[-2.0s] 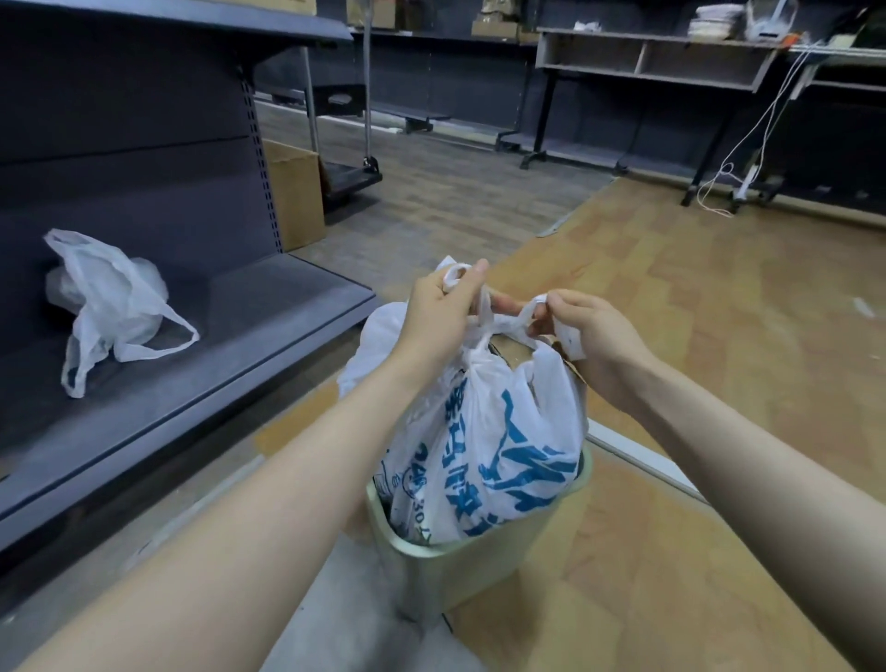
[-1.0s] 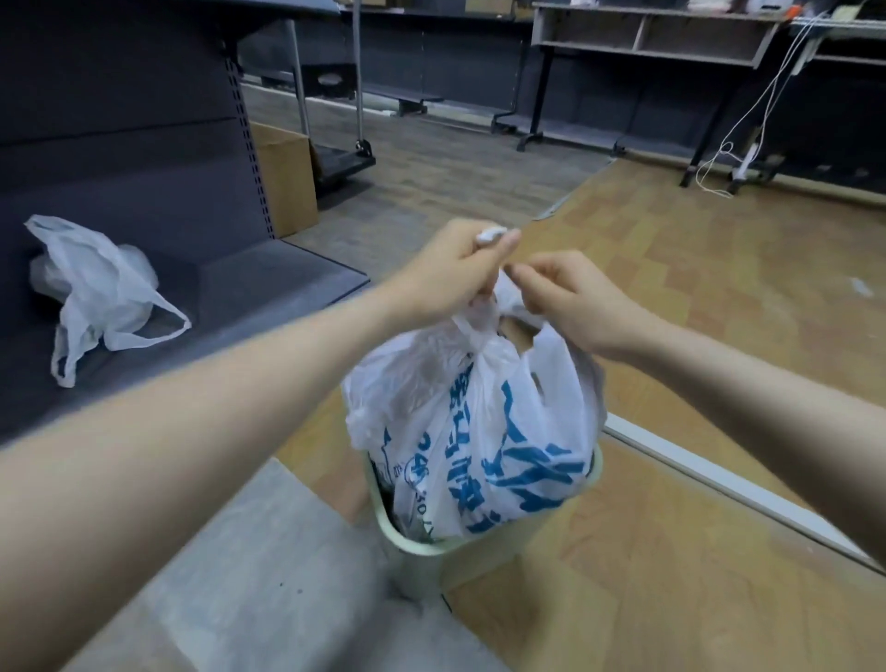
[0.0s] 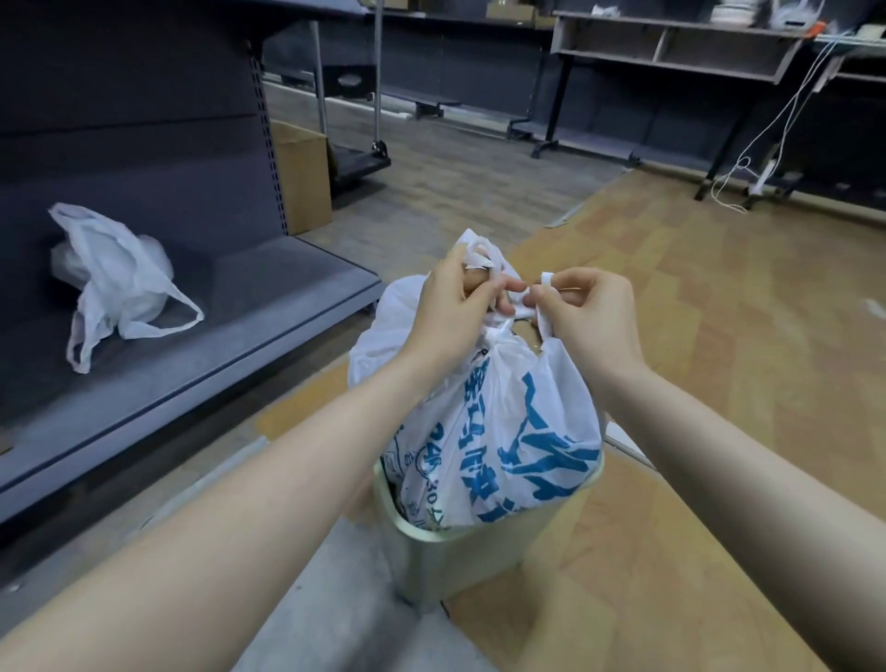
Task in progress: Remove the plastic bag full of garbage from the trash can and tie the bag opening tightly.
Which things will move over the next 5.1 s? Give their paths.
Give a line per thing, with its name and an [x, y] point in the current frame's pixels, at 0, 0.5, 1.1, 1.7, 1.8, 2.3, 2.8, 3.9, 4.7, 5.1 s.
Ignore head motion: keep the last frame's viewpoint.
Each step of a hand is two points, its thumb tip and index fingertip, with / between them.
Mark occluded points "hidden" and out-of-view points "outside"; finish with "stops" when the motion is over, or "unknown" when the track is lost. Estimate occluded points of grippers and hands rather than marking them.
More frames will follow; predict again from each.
left hand: [495, 277]/[493, 275] [532, 303]/[528, 297] [521, 306]/[521, 295] [505, 303]/[499, 287] [507, 303]/[496, 287] [500, 301]/[488, 278] [509, 300]/[503, 279] [506, 293]/[518, 301] [497, 300]/[497, 312] [500, 296]/[508, 292]
right hand: [536, 287]/[532, 296] [544, 295]/[530, 294] [540, 282]/[530, 310] [527, 288]/[517, 285] [521, 290]/[502, 291] [497, 316]/[495, 306] [514, 309]/[530, 315] [515, 299]/[526, 301] [555, 334]/[583, 361] [530, 302]/[530, 275]

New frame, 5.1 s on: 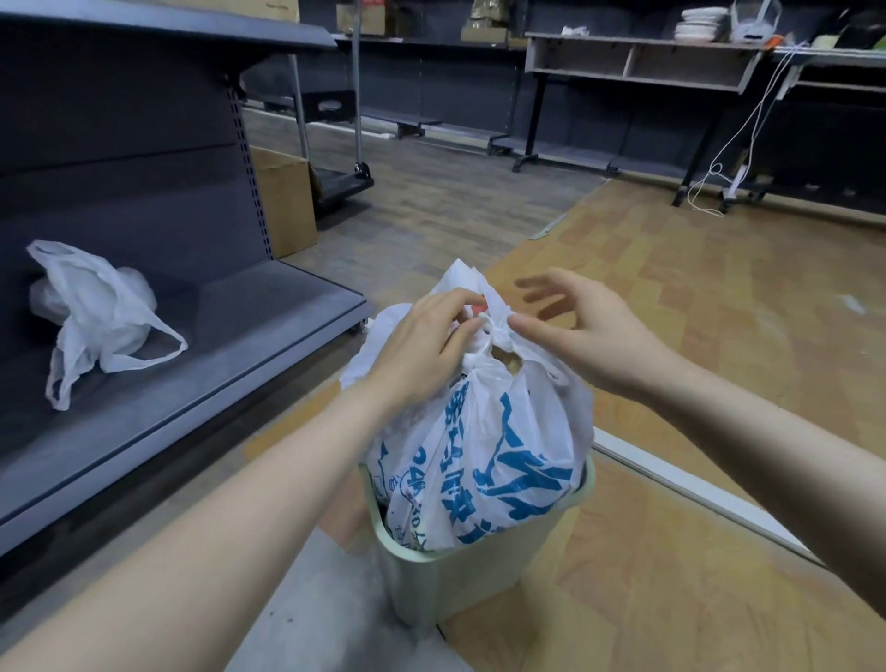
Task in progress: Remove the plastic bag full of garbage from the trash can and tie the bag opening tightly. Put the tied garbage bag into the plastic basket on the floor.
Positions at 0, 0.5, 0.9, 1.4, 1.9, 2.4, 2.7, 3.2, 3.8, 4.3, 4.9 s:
full white garbage bag with blue print: [478, 430] [478, 431] [485, 376] [525, 67] hidden hidden hidden hidden hidden hidden hidden
left hand: [476, 315]/[484, 310] [472, 381]/[458, 363] [470, 291]/[461, 267] [418, 55]/[397, 101] unknown
right hand: [502, 321]/[502, 294] [490, 340]/[485, 338] [506, 233]/[492, 222] [566, 24]/[528, 32] unknown

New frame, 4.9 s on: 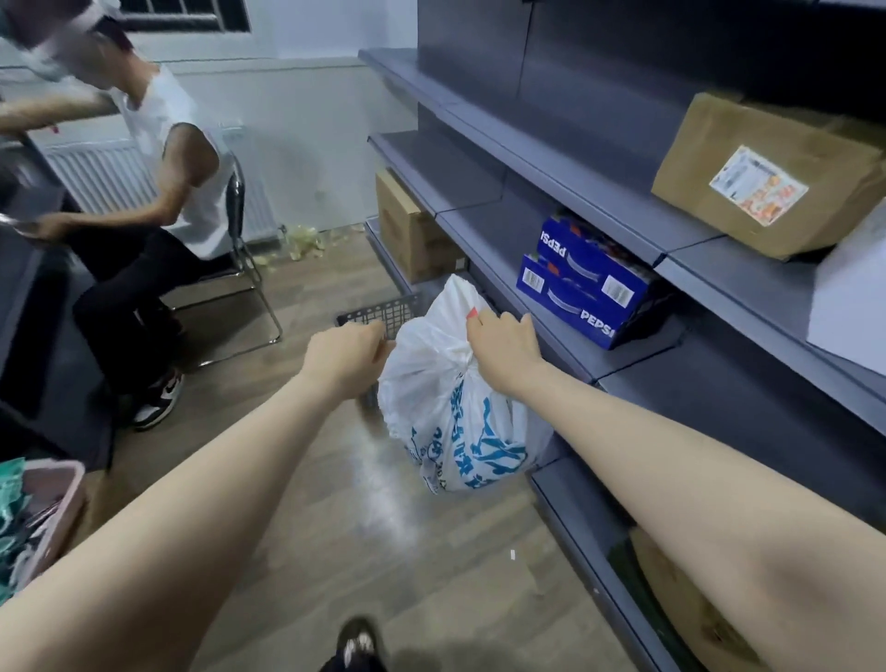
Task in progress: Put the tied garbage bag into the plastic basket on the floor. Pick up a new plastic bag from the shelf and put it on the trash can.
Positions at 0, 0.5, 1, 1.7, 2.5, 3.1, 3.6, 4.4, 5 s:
full white garbage bag with blue print: [454, 395] [412, 254] [408, 220] [390, 260] [418, 324] [415, 322] [415, 322] hidden hidden
left hand: [390, 335]/[371, 341] [380, 209]/[369, 215] [386, 197]/[377, 201] [391, 235]/[387, 238] [410, 308]/[410, 308] [413, 301]/[413, 301] [450, 284]/[452, 285] [475, 355]/[482, 359] [617, 493]/[632, 499]
right hand: [494, 351]/[480, 322] [450, 234]/[447, 225] [435, 219]/[436, 211] [402, 266]/[405, 266] [426, 331]/[431, 334] [430, 323]/[436, 328] [460, 312]/[464, 318] [463, 394]/[465, 413] [537, 569]/[527, 601]

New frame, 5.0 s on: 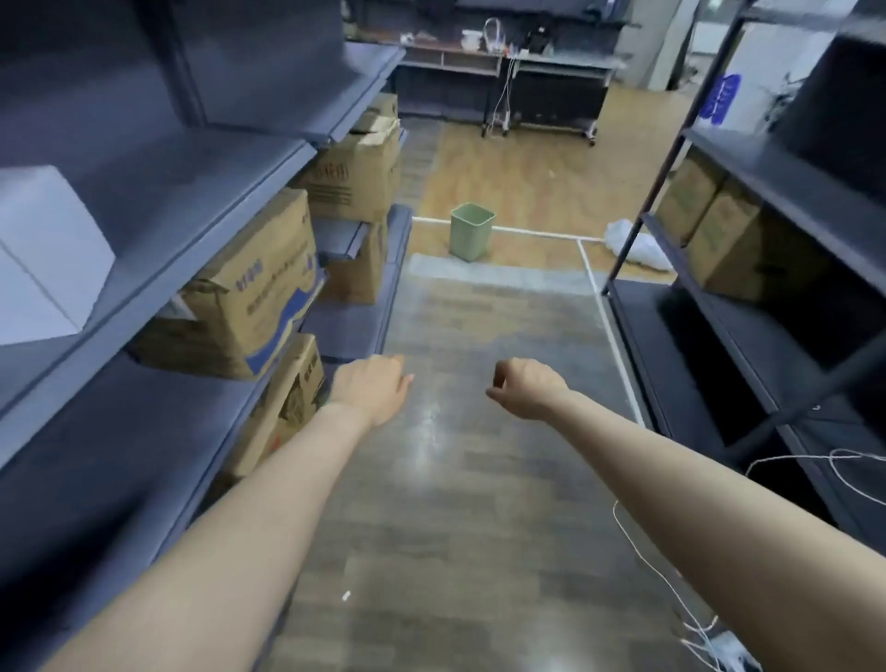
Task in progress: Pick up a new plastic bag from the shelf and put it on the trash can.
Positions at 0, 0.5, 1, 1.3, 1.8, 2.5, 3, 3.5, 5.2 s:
left hand: [411, 367]/[395, 369] [528, 239]/[512, 243] [548, 183]/[535, 188] [548, 149]/[536, 153] [583, 135]/[572, 140] [511, 125]/[502, 130] [495, 112]/[487, 116] [470, 109]/[462, 113] unknown
right hand: [488, 385]/[500, 386] [575, 266]/[590, 273] [588, 197]/[596, 202] [588, 168]/[598, 175] [619, 149]/[626, 157] [554, 137]/[558, 142] [533, 117]/[536, 122] [499, 114]/[500, 118] unknown

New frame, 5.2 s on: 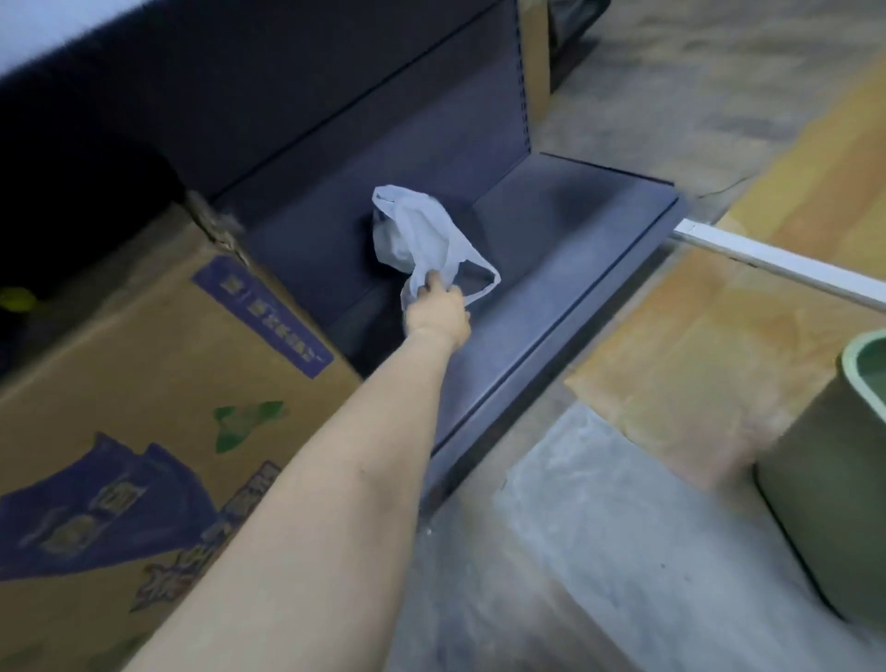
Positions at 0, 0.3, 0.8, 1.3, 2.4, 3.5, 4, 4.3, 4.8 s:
empty white plastic bag: [422, 242] [422, 242] [483, 257] [570, 278] hidden hidden hidden hidden hidden

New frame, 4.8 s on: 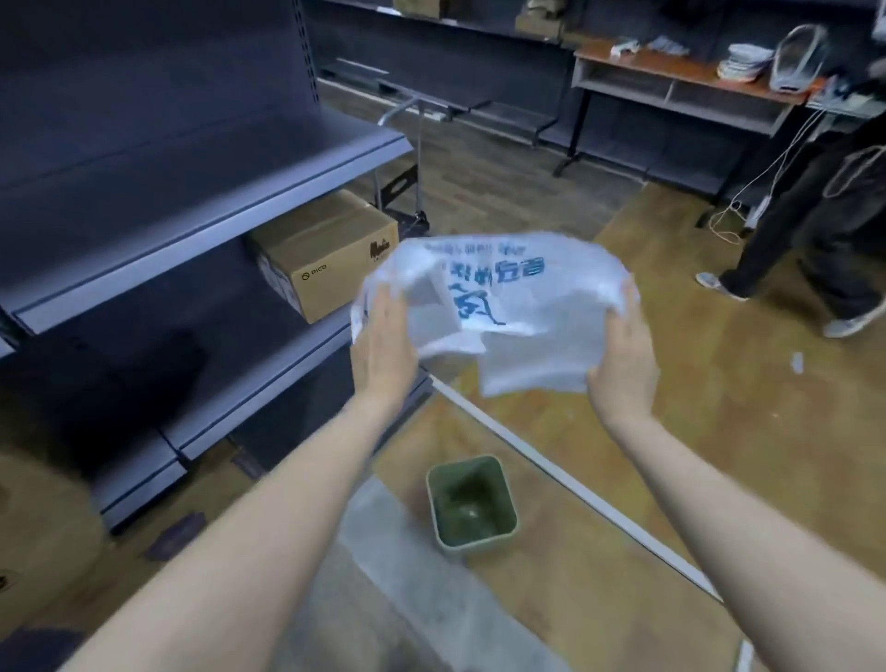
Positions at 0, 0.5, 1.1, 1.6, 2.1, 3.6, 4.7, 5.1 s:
empty white plastic bag: [505, 308] [498, 431] [504, 530] [503, 506] [488, 496] [470, 506] stops
left hand: [395, 330]/[400, 285] [410, 359]/[427, 317] [464, 489]/[461, 450] [462, 491]/[468, 460] [449, 472]/[447, 447] [447, 505]/[448, 476] [455, 513]/[456, 501] [455, 507]/[453, 499]
right hand: [611, 355]/[609, 308] [604, 371]/[598, 327] [554, 477]/[529, 440] [534, 462]/[518, 441] [504, 453]/[496, 445] [492, 487]/[496, 496] [476, 507]/[476, 477] [490, 506]/[489, 491]

